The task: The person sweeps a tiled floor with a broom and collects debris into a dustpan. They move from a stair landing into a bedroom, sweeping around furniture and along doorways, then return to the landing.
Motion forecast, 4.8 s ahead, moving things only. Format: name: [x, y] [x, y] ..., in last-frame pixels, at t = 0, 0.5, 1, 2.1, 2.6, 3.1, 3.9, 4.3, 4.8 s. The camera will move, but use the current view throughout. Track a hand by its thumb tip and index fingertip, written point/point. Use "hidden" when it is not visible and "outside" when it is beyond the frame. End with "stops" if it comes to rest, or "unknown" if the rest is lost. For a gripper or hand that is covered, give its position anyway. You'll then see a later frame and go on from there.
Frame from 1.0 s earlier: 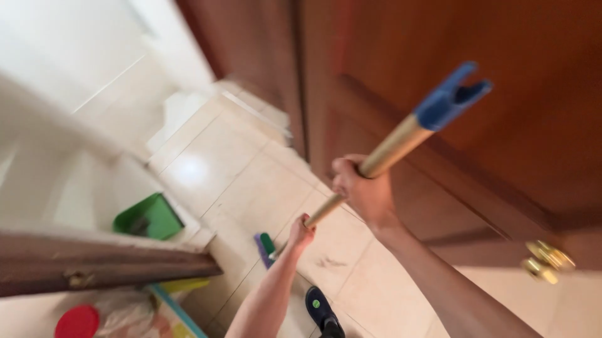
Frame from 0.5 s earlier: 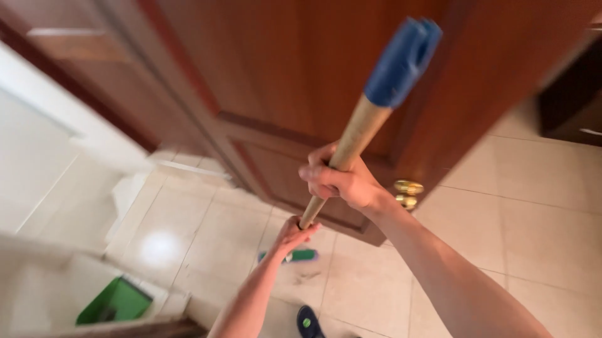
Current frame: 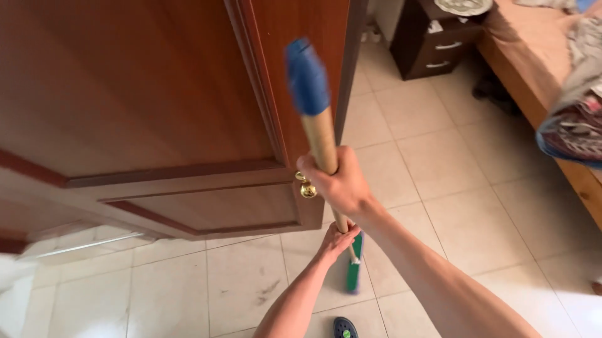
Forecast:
wooden-handled broom with green head and blue cap: [337, 208] [211, 234] [167, 265] [218, 214] [98, 258] [182, 231] [286, 260] [135, 271] [69, 309]
left hand: [359, 225]/[353, 232] [252, 246]/[250, 255] [189, 267]/[185, 271] [254, 230]/[246, 233] [128, 254]/[132, 263] [216, 239]/[204, 240] [312, 270]/[310, 270] [191, 276]/[186, 278] [115, 304]/[110, 305]
right hand: [298, 162]/[312, 182] [121, 212]/[138, 230] [90, 259]/[107, 279] [136, 181]/[149, 201] outside/[9, 258] [97, 206]/[107, 223] [218, 236]/[226, 257] [5, 265]/[19, 279] outside

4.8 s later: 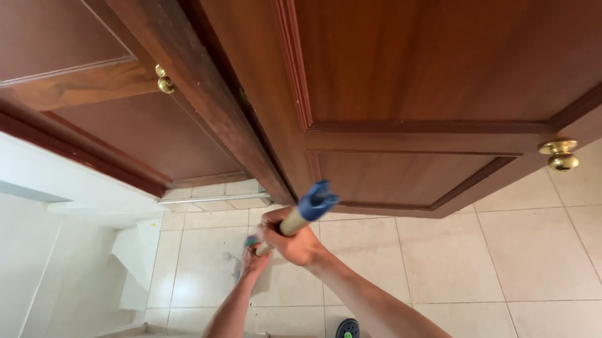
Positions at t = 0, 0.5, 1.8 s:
wooden-handled broom with green head and blue cap: [273, 239] [355, 217] outside
left hand: [271, 248]/[266, 248] [333, 240]/[327, 241] [528, 173]/[525, 164]
right hand: [264, 231]/[269, 239] [382, 184]/[399, 197] outside

